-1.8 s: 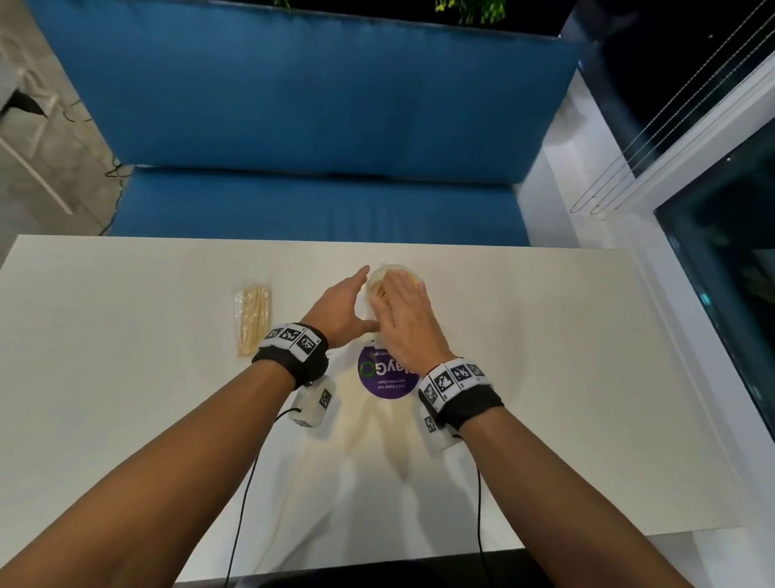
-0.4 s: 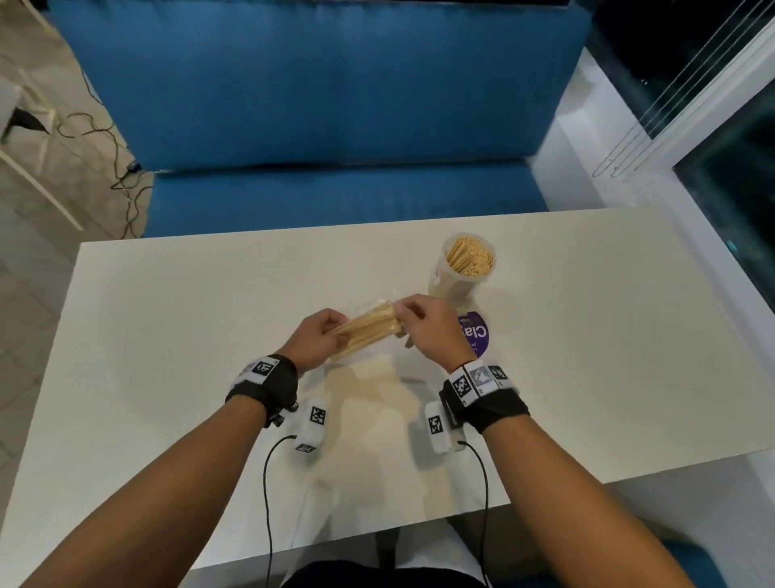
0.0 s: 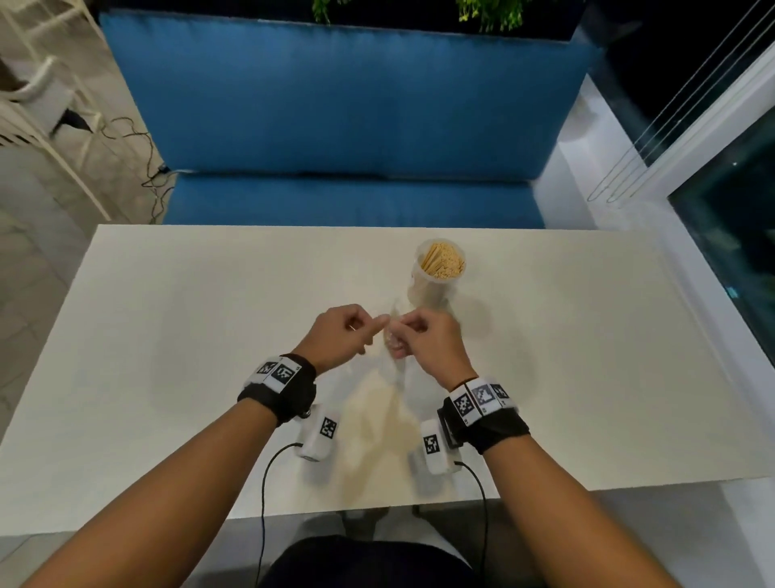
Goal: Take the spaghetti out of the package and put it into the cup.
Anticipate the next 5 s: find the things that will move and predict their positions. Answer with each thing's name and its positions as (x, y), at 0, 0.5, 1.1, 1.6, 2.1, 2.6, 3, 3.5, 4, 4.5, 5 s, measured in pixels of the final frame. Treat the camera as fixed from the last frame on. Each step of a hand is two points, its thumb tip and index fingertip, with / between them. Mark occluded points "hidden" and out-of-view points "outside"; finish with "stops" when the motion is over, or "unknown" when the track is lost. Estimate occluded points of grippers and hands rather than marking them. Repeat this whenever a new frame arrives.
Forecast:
clear plastic package: (392, 333) (415, 361) (397, 347) (393, 327) (382, 329) (380, 320) (382, 302) (393, 283) (402, 282) stops
bundle of short spaghetti: (392, 339) (414, 353) (397, 347) (394, 329) (381, 331) (379, 321) (384, 303) (394, 290) (404, 298) (402, 303) (404, 295)
left hand: (388, 316)/(373, 332) (396, 348)/(397, 361) (388, 344)/(375, 342) (380, 338)/(382, 326) (375, 341)/(378, 333) (352, 314)/(359, 315) (369, 277)/(372, 280) (394, 274)/(409, 274) (404, 275)/(416, 268) (405, 284)/(403, 260) (417, 319)/(417, 300)
right hand: (395, 325)/(399, 329) (425, 346)/(424, 351) (417, 336)/(405, 334) (416, 315)/(399, 315) (405, 315)/(410, 302) (424, 318)/(422, 305) (425, 321)/(412, 316) (414, 323)/(399, 314) (419, 320)/(408, 314) (418, 327)/(414, 317) (426, 328)/(419, 320)

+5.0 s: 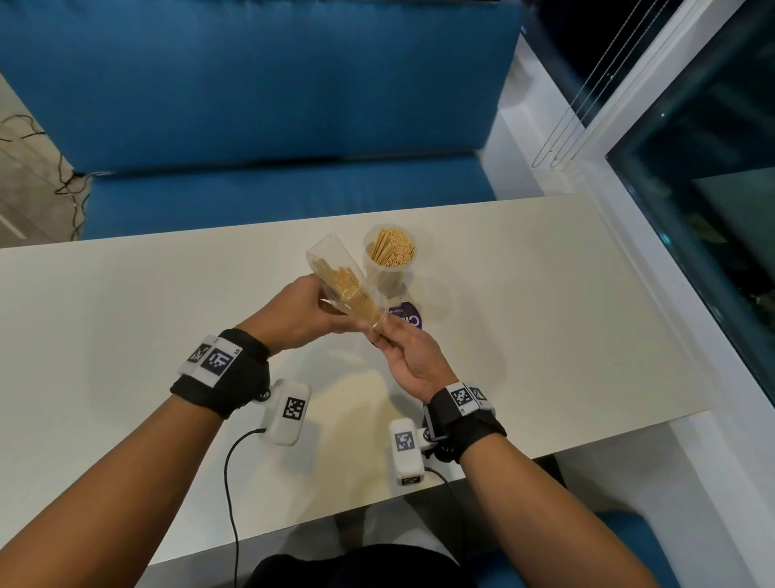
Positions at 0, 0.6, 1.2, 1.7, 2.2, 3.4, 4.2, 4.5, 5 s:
clear plastic package: (344, 278) (338, 278) (338, 262) (334, 267) (326, 271) (343, 256) (337, 245) (295, 221) (326, 218)
bundle of short spaghetti: (350, 295) (344, 292) (355, 297) (350, 298) (347, 299) (359, 290) (352, 291) (361, 306) (409, 251)
left hand: (367, 319)/(366, 297) (358, 321)/(356, 302) (351, 274)/(348, 285) (344, 280)/(345, 278) (341, 283)/(344, 287) (367, 270)/(359, 263) (353, 255)/(352, 260) (303, 225)/(313, 228) (337, 226)/(340, 233)
right hand: (381, 322)/(373, 316) (378, 319)/(370, 309) (381, 319)/(370, 312) (366, 326)/(360, 322) (366, 325)/(361, 328) (384, 296)/(366, 293) (347, 316)/(350, 312) (373, 334)/(370, 336) (432, 259)/(432, 258)

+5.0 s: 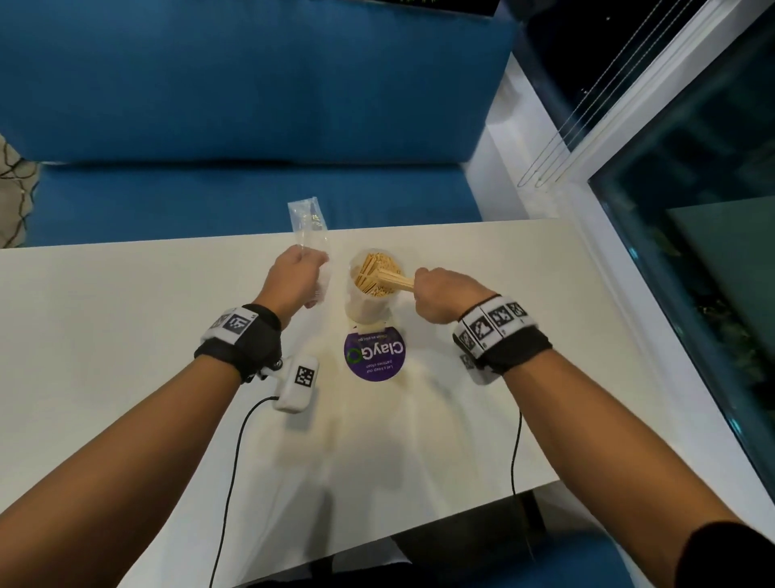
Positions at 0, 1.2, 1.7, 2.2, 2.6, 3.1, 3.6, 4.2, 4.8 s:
clear plastic package: (310, 242) (340, 249) (340, 251) (340, 252) (339, 254) (346, 257) (339, 256) (339, 259) (323, 268)
bundle of short spaghetti: (398, 281) (366, 273) (365, 273) (368, 274) (366, 268) hidden hidden hidden hidden
left hand: (322, 253)/(325, 259) (355, 269)/(350, 259) (352, 270)/(349, 261) (352, 268)/(348, 261) (353, 269)/(349, 262) (353, 269)/(349, 259) (353, 272)/(348, 266) (354, 266)/(349, 268) (335, 269)/(335, 274)
right hand: (422, 293)/(422, 289) (373, 284)/(371, 264) (369, 271)/(361, 254) (371, 253)/(366, 247) (375, 288)/(368, 272) (369, 278)/(367, 248) (376, 280)/(378, 252) (369, 300)/(367, 268) (366, 289)/(366, 263)

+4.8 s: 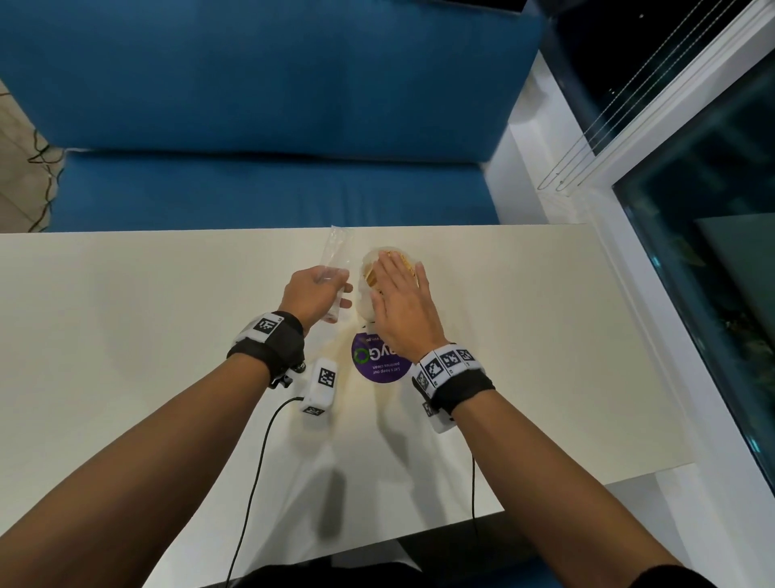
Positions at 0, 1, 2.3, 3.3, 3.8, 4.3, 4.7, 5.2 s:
clear plastic package: (333, 267) (335, 269) (342, 262) (328, 318) (303, 358) (271, 345) (203, 334) (194, 327)
left hand: (345, 268)/(345, 273) (341, 283)/(345, 279) (351, 267)/(351, 270) (332, 344)/(334, 356) (291, 323)/(292, 327) (258, 366)/(256, 362) (185, 342)/(182, 342) (199, 355)/(200, 324)
right hand: (375, 290)/(377, 263) (368, 286)/(369, 282) (390, 254)/(393, 249) (339, 326)/(338, 332) (324, 358)/(319, 362) (289, 351)/(286, 357) (254, 347)/(244, 351) (292, 374)/(277, 376)

